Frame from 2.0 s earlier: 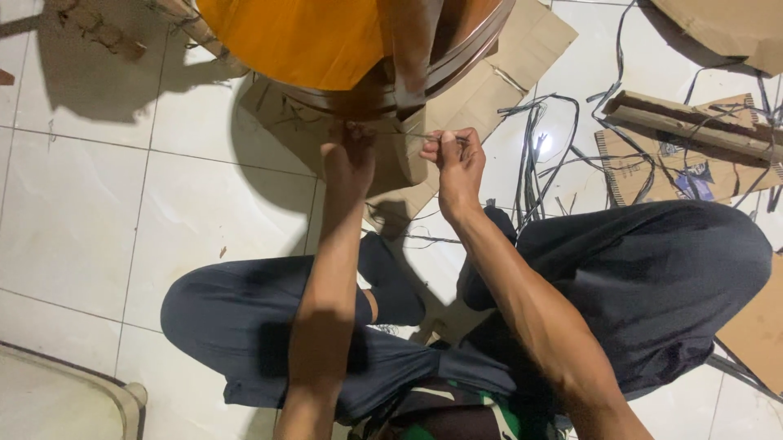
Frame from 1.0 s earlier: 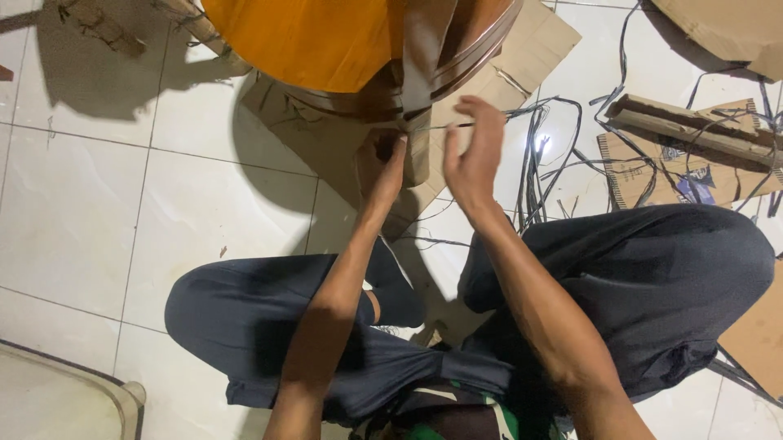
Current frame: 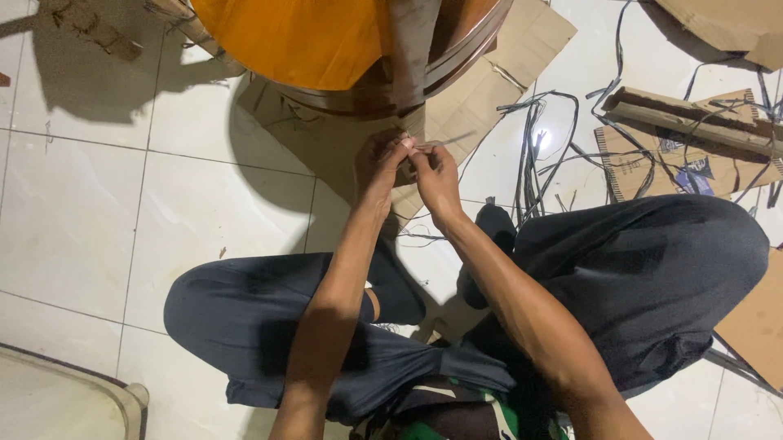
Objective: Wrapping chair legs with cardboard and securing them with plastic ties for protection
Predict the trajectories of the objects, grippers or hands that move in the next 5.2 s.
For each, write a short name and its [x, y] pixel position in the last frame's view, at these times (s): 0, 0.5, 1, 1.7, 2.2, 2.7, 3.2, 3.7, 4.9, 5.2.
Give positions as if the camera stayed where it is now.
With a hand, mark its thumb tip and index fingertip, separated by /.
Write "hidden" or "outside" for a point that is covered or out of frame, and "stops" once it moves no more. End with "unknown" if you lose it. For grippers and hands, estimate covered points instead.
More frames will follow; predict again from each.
black plastic tie: [417, 142] [420, 138] [407, 138] [405, 136] [410, 138] [412, 137] [413, 136] [414, 139] [401, 147] [395, 148]
left hand: [411, 138]/[402, 135] [412, 139]/[401, 135] [402, 141]/[402, 138] [401, 146]/[397, 138] [402, 142]/[397, 140] [398, 141]/[397, 147] [402, 142]/[395, 139] [401, 139]/[397, 141] [387, 140]/[386, 165] [383, 140]/[371, 166]
right hand: [414, 150]/[412, 155] [417, 137]/[421, 141] [407, 137]/[407, 133] [409, 141]/[406, 132] [407, 142]/[406, 133] [403, 136]/[412, 125] [413, 134]/[410, 133] [413, 138]/[411, 138] [412, 143]/[407, 146] [410, 148]/[404, 146]

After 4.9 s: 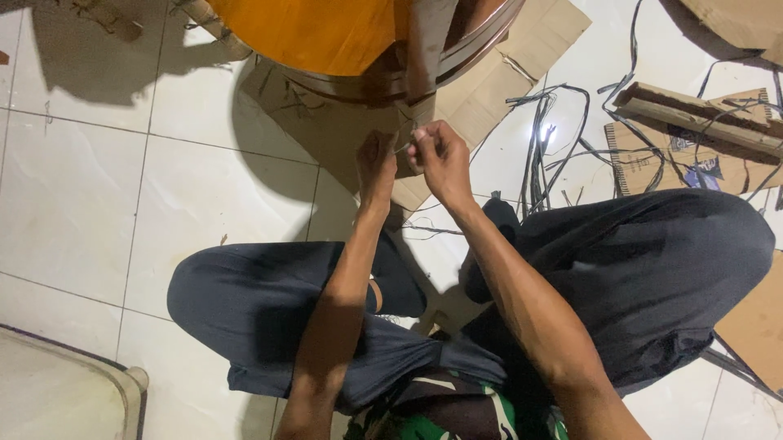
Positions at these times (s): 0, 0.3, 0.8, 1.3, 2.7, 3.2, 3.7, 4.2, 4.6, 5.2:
black plastic tie: [406, 137] [401, 138] [403, 113] [410, 116] [413, 123] [413, 126] [413, 122] stops
left hand: [392, 130]/[390, 155] [389, 129]/[376, 156] [383, 119]/[363, 107] [402, 116]/[402, 120] [411, 125]/[404, 129] [407, 129]/[403, 129] [408, 134]/[404, 133] [407, 134]/[404, 134] [404, 136]/[407, 128] [408, 129]/[403, 129]
right hand: [418, 133]/[412, 136] [416, 138]/[410, 136] [433, 120]/[426, 117] [432, 123]/[421, 120] [421, 125]/[424, 128] [419, 125]/[419, 122] [417, 123]/[418, 120] [415, 125]/[417, 117] [415, 124]/[421, 120] [412, 130]/[422, 115]

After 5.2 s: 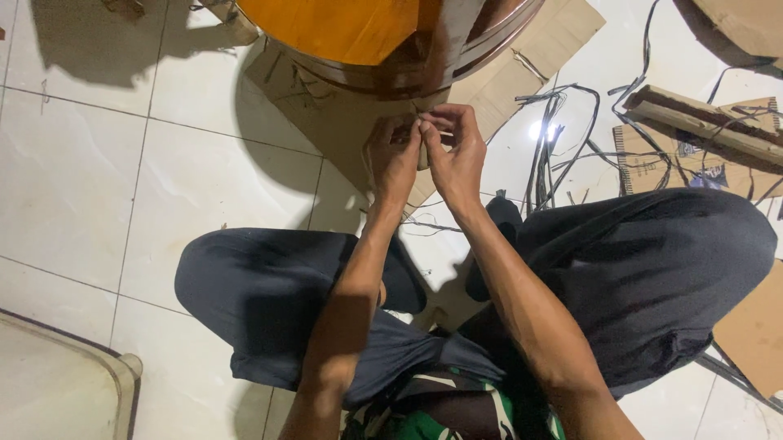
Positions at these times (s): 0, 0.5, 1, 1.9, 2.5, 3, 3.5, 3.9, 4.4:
black plastic tie: hidden hidden hidden hidden hidden hidden hidden [533, 185] [459, 125]
left hand: [418, 123]/[413, 123] [415, 119]/[411, 120] [414, 120]/[402, 116] [387, 105]/[385, 105] [394, 110]/[396, 116] [375, 147]/[382, 147] [390, 152]/[388, 151] [385, 161]/[385, 159] [419, 167]/[418, 162]
right hand: [422, 124]/[434, 109] [418, 131]/[434, 146] [445, 127]/[437, 138] [469, 113]/[456, 126] [479, 113]/[468, 128] [528, 187]/[535, 180] [540, 178]/[549, 168] [547, 159]/[565, 156] [442, 190]/[456, 159]

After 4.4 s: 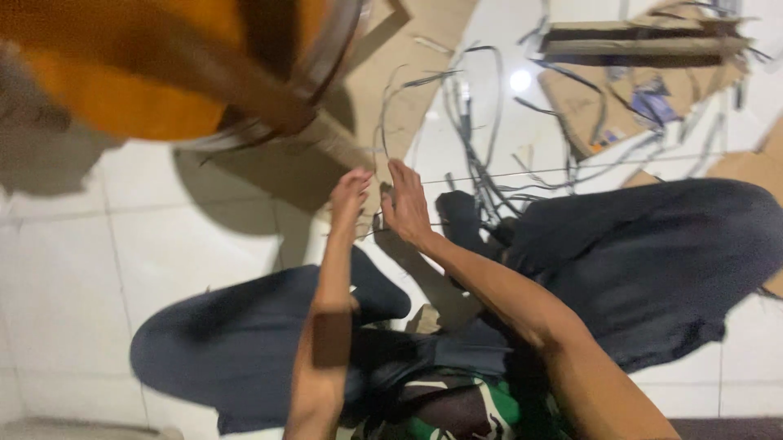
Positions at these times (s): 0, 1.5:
black plastic tie: [383, 128] [377, 108]
left hand: [362, 178]/[361, 172] [334, 125]/[345, 125]
right hand: [388, 195]/[391, 162] [361, 115]/[358, 119]

